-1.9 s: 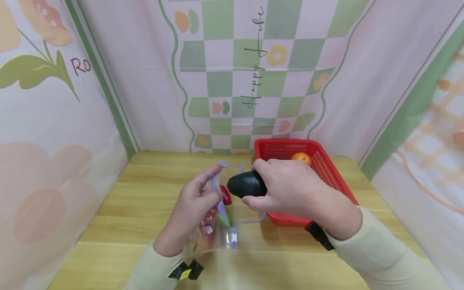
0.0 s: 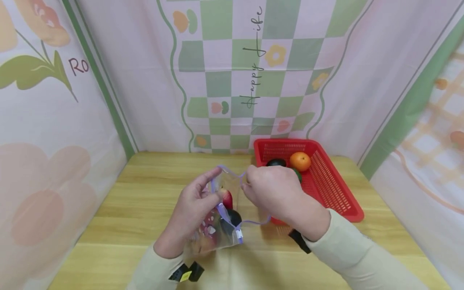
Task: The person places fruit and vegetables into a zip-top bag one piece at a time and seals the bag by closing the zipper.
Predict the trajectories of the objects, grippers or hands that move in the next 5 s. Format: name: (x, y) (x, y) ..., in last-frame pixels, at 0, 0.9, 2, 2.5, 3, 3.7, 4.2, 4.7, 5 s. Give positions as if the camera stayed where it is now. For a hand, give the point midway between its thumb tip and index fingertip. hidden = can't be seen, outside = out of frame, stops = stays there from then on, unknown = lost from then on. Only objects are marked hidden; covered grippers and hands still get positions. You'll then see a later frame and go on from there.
green lime: (295, 175) (295, 175) hidden (289, 177) (294, 185) hidden hidden (288, 166) (282, 162)
right hand: (262, 183) (301, 170) unknown

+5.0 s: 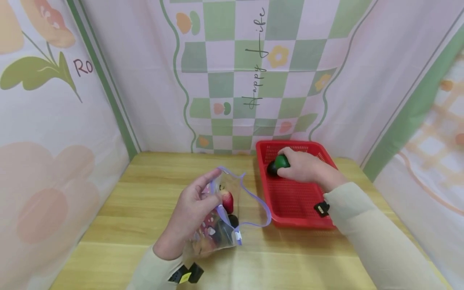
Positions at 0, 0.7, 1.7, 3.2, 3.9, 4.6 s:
green lime: (284, 164) (258, 170) (236, 203) (232, 204) stops
right hand: (288, 165) (266, 173) (249, 206) (245, 209) (254, 186) (284, 157)

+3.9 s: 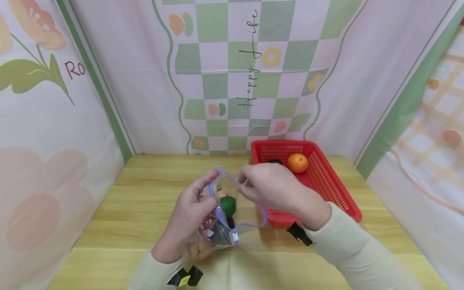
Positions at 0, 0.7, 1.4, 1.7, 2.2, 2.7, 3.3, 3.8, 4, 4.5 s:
right hand: (250, 185) (279, 157) (284, 164) (284, 167) (280, 167) (279, 166) (277, 169) (280, 178) (282, 181) (286, 183)

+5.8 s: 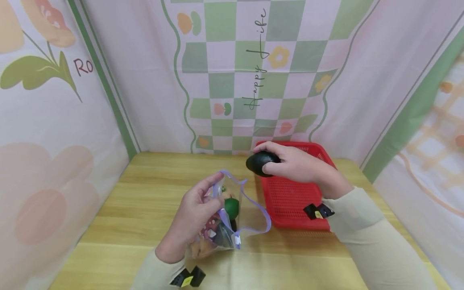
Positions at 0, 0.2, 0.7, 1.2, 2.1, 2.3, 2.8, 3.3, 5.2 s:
dark avocado: (263, 164) (257, 169) (245, 189) (235, 196) (232, 202) (223, 237) stops
right hand: (269, 161) (263, 167) (249, 187) (239, 195) (244, 193) (246, 187) (263, 169) (287, 160) unknown

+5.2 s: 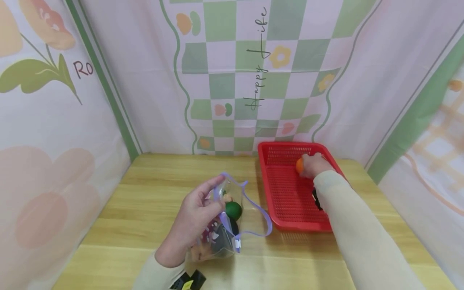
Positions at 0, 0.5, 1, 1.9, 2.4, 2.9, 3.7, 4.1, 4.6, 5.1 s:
orange: hidden hidden hidden (271, 156) (249, 175) (240, 196) (232, 199) (228, 197) stops

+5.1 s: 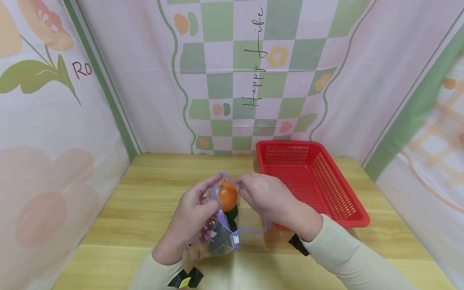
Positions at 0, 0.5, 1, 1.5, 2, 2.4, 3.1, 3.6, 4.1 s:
clear zip-top bag with purple zipper: (223, 219) (221, 220) (220, 224) (221, 222) (220, 214) (217, 208) (216, 204) (213, 204) (212, 212)
dark avocado: hidden hidden (218, 237) (219, 234) (222, 230) (217, 229) (211, 223) stops
green lime: (231, 213) (227, 214) (220, 218) (221, 215) (225, 211) (238, 212) (234, 215) (229, 216) (231, 226)
dark avocado: (220, 240) (214, 244) (204, 245) (204, 243) (205, 235) (195, 220) (190, 209) (186, 210) (187, 211)
orange: (225, 196) (222, 197) (218, 197) (219, 194) (222, 189) (230, 186) (226, 189) (211, 192) hidden
left hand: (230, 189) (225, 191) (217, 203) (228, 249) (208, 234) (180, 198) (171, 183) stops
right hand: (248, 186) (247, 188) (246, 184) (250, 180) (255, 174) (267, 169) (273, 177) (257, 172) (195, 183)

